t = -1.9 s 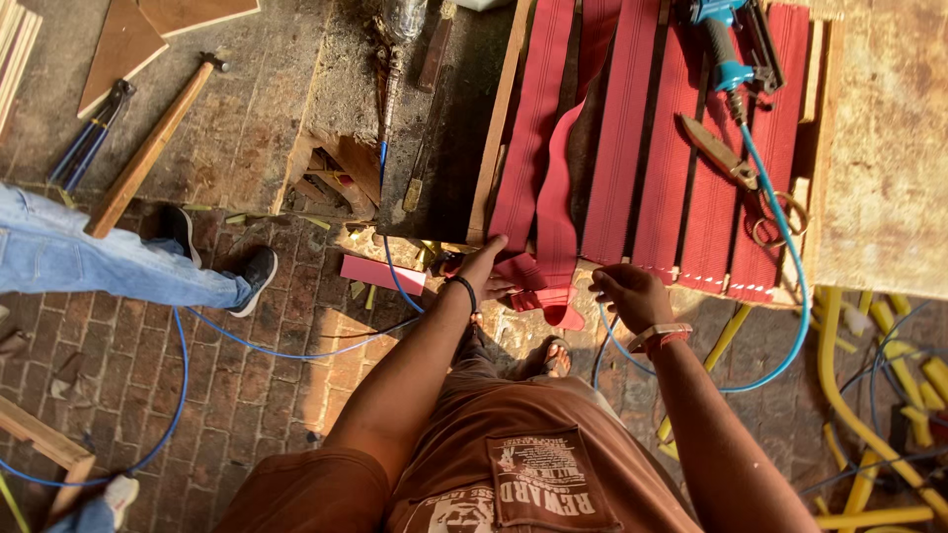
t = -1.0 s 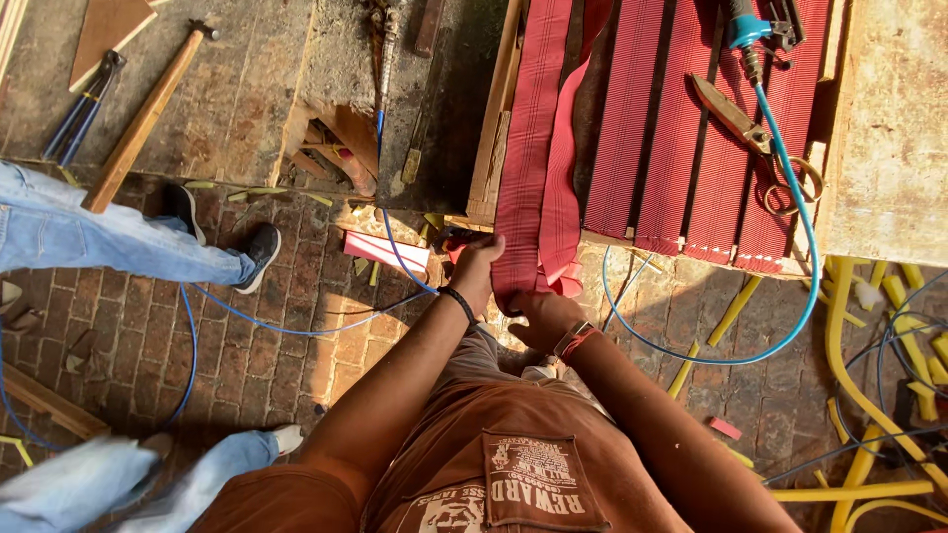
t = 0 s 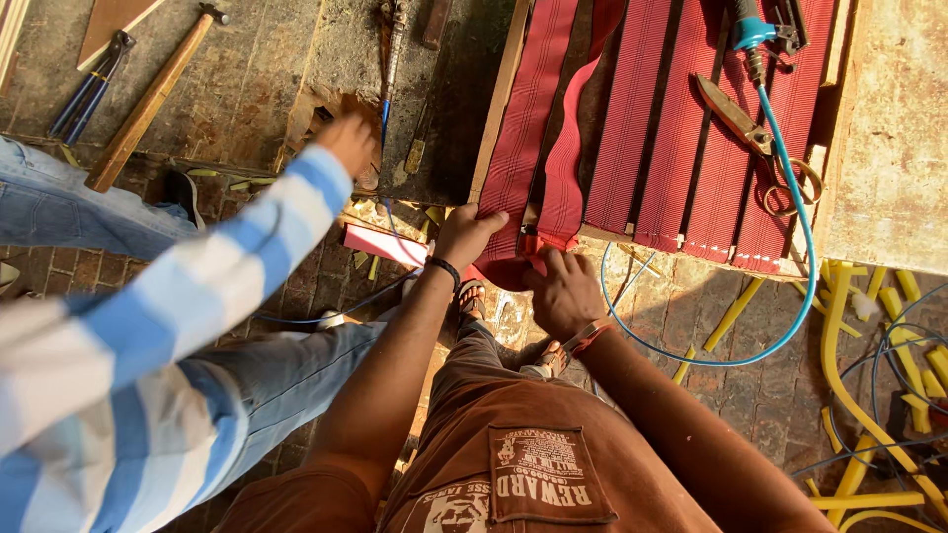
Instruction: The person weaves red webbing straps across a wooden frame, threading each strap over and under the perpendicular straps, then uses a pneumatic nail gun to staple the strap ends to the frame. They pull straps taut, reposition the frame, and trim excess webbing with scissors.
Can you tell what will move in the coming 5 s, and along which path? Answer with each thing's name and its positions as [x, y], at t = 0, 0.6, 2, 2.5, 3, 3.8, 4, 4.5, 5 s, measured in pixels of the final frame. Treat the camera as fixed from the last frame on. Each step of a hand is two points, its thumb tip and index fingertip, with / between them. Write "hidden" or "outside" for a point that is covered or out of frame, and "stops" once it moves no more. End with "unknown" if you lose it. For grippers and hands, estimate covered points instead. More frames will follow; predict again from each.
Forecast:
red webbing strap: [575, 96] [575, 96] [588, 76] [589, 72] [594, 73] [581, 104] [580, 102] [581, 95] [582, 94]
bunch of loose red webbing: [518, 266] [521, 240] stops
left hand: [502, 215]/[496, 225] [483, 196]/[486, 195] [548, 231]/[519, 235] [559, 157]/[533, 141] [604, 89]/[624, 98] [557, 234]/[558, 263] [555, 243]/[555, 269] [558, 242]/[552, 260] [559, 241]/[542, 264]
right hand: [540, 285]/[525, 274] [560, 349]/[554, 330] [559, 229]/[601, 162] [563, 232]/[599, 157] [565, 226]/[603, 161] [567, 232]/[602, 153] [561, 228]/[601, 153] [558, 231]/[607, 152] [563, 224]/[608, 148]

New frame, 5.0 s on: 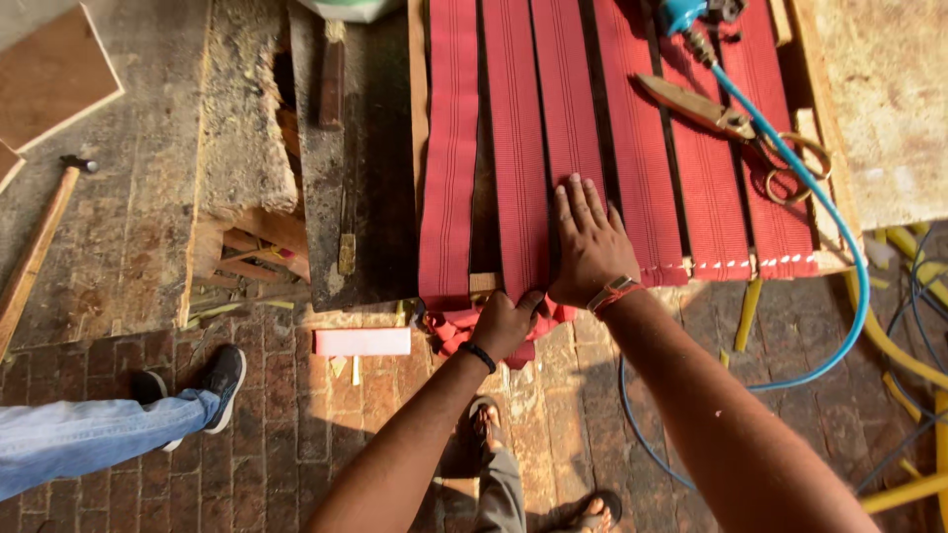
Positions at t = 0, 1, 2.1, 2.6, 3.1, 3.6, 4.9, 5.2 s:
blue pneumatic staple gun: [693, 12] outside [624, 303] [624, 300] [626, 324] [615, 333] [637, 222] [650, 155]
red webbing strap: [515, 130] [526, 127] [519, 149] [525, 164] [526, 141] [545, 148] [539, 131] [525, 115]
left hand: [543, 292]/[533, 322] [558, 301]/[558, 323] [542, 284]/[548, 314] [547, 290]/[552, 313] [557, 286]/[559, 310] [577, 295]/[577, 322] [568, 313]/[549, 325] [467, 249]/[461, 239]
right hand: [542, 277]/[564, 179] [648, 21]/outside [598, 326]/[607, 325] [596, 320]/[606, 317] [602, 339]/[617, 339] [607, 358]/[614, 354] [639, 271]/[653, 210] [622, 193]/[626, 149]

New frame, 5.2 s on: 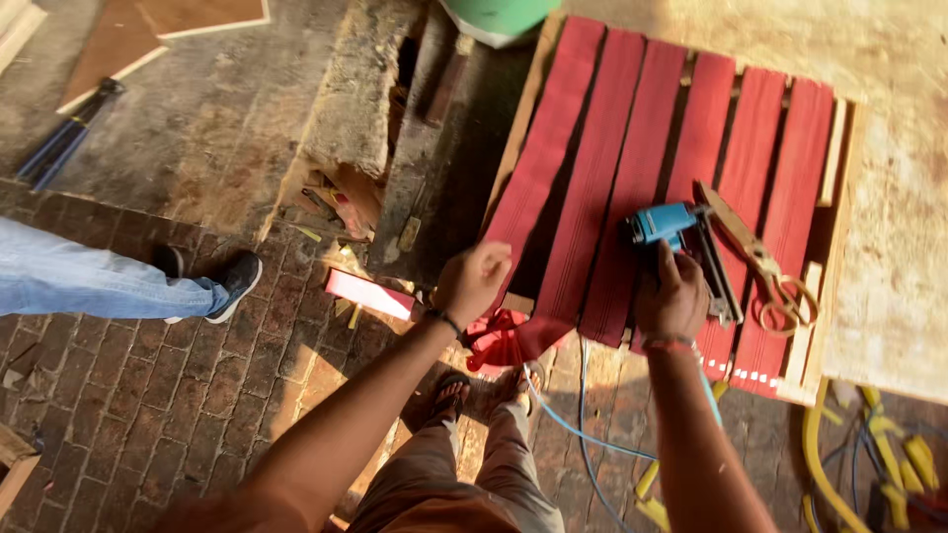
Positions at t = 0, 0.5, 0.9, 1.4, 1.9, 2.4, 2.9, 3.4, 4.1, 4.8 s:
blue pneumatic staple gun: [681, 252] [678, 262] [678, 262] [678, 262] [678, 262] [678, 262] [678, 262] [669, 250] [550, 374] [529, 366]
red webbing strap: [544, 148] [546, 153] [542, 166] [550, 167] [542, 184] [547, 186] [549, 166] [548, 172] [555, 200] [562, 204]
left hand: [503, 263]/[501, 252] [535, 174]/[510, 134] [562, 126]/[571, 155] [550, 235]/[559, 258] [536, 300]/[539, 328] [541, 301]/[539, 326] [534, 303]/[530, 325] [529, 316]/[524, 339] [549, 334]/[536, 353] [550, 353]/[544, 355]
right hand: [647, 267]/[664, 235] [514, 317]/[550, 249] [510, 311]/[554, 239] [534, 302]/[568, 233] [541, 310]/[574, 234] [539, 311]/[575, 232] [525, 309]/[568, 231] [645, 278]/[697, 250] [539, 392]/[543, 387] [521, 386]/[530, 400]

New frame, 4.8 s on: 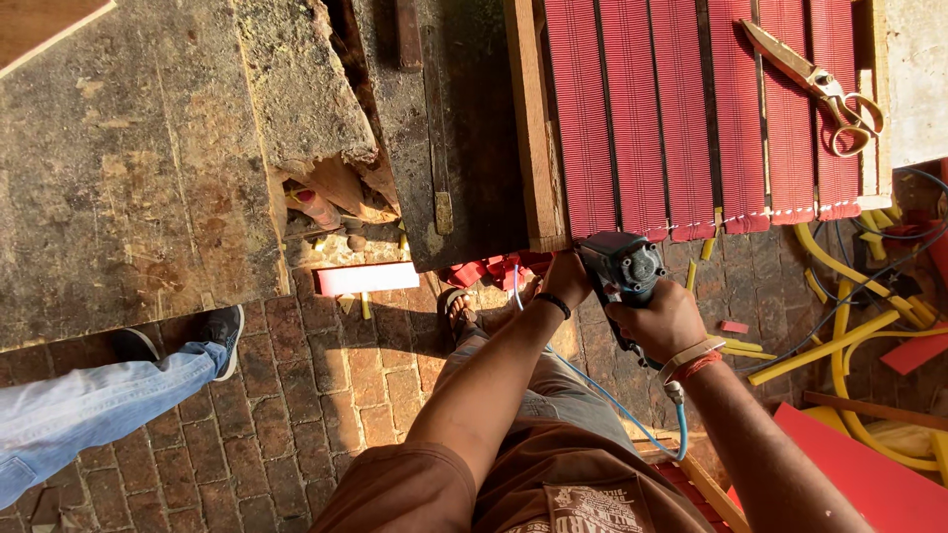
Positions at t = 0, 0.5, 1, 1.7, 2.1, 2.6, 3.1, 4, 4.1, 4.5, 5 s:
blue pneumatic staple gun: [628, 289] [666, 286] [667, 280] [897, 104] outside outside stops
large brass-handled scissors: [821, 83] [821, 83] [821, 83] [821, 83] [821, 83] [784, 85] [745, 181] [673, 229] [661, 231] [664, 229] [692, 224]
red webbing strap: [581, 104] [579, 103] [579, 94] [559, 68] stops
bunch of loose red webbing: [493, 272] [493, 272] [493, 272] hidden hidden [575, 261] [557, 261] stops
left hand: [608, 260]/[599, 265] [614, 251]/[614, 268] [613, 243]/[620, 255] [596, 211]/[576, 177] [604, 229]/[574, 178] [565, 259]/[520, 255] [584, 234]/[524, 243] [590, 246]/[568, 250] [588, 242]/[555, 248] [594, 246]/[567, 247] [537, 237]/[505, 242]
right hand: [614, 307]/[626, 316] [646, 305]/[651, 307] [648, 294]/[651, 295] [856, 161]/[873, 99] [743, 24]/outside [763, 136]/[759, 108] [771, 210]/[765, 212] [693, 232]/[696, 225] [678, 239]/[678, 229] [674, 237]/[674, 229] [727, 233]/[716, 227]

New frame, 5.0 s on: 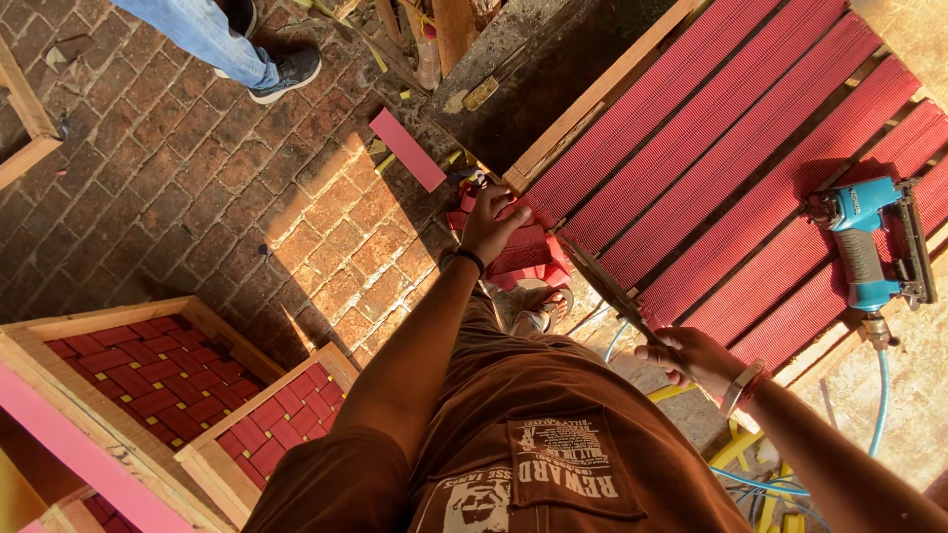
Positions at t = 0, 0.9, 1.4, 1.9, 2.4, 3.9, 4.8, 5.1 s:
blue pneumatic staple gun: [871, 241] [871, 241] [871, 241] [871, 241] [871, 241] [734, 477] [729, 439] [719, 428]
large brass-handled scissors: [622, 303] [558, 238] [570, 241] [562, 59] [549, 55] [559, 42] stops
bunch of loose red webbing: [518, 247] [507, 251] [462, 193] [540, 53] [528, 86] [538, 27] stops
left hand: [525, 207]/[505, 193] [521, 223]/[517, 222] [444, 111]/[451, 122] outside outside/[584, 6] [672, 372]/[662, 359] [671, 352]/[679, 355] [643, 341]/[662, 337]
right hand: [641, 353]/[642, 351] [569, 276]/[585, 286] [596, 289]/[616, 284] [574, 116]/[580, 98] [594, 86]/[597, 74] [674, 452]/[678, 465] [677, 422]/[674, 435] [669, 412]/[666, 423]

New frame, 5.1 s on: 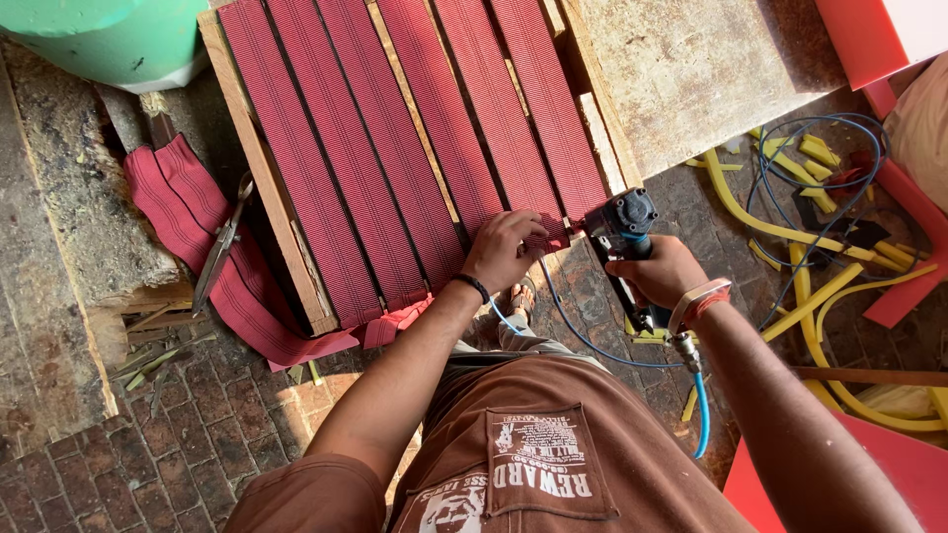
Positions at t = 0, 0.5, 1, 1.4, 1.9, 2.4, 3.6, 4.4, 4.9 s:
blue pneumatic staple gun: [627, 249] [621, 273] [605, 271] [592, 269] [569, 275] [556, 287] [529, 292] [504, 304] [485, 310]
left hand: [545, 251]/[547, 233] [525, 226]/[517, 231] [542, 245]/[526, 244] [538, 242]/[526, 243] [519, 279]/[502, 253] [505, 253]/[496, 251] [474, 305]/[468, 259] [466, 271]/[457, 263] [469, 262]/[464, 255]
right hand: [611, 266]/[621, 272] [601, 286]/[618, 299] [587, 283]/[599, 292] [579, 279]/[590, 289] [558, 288]/[571, 296] [543, 302]/[561, 316] [520, 304]/[532, 302] [502, 318]/[515, 320] [492, 320]/[500, 324]

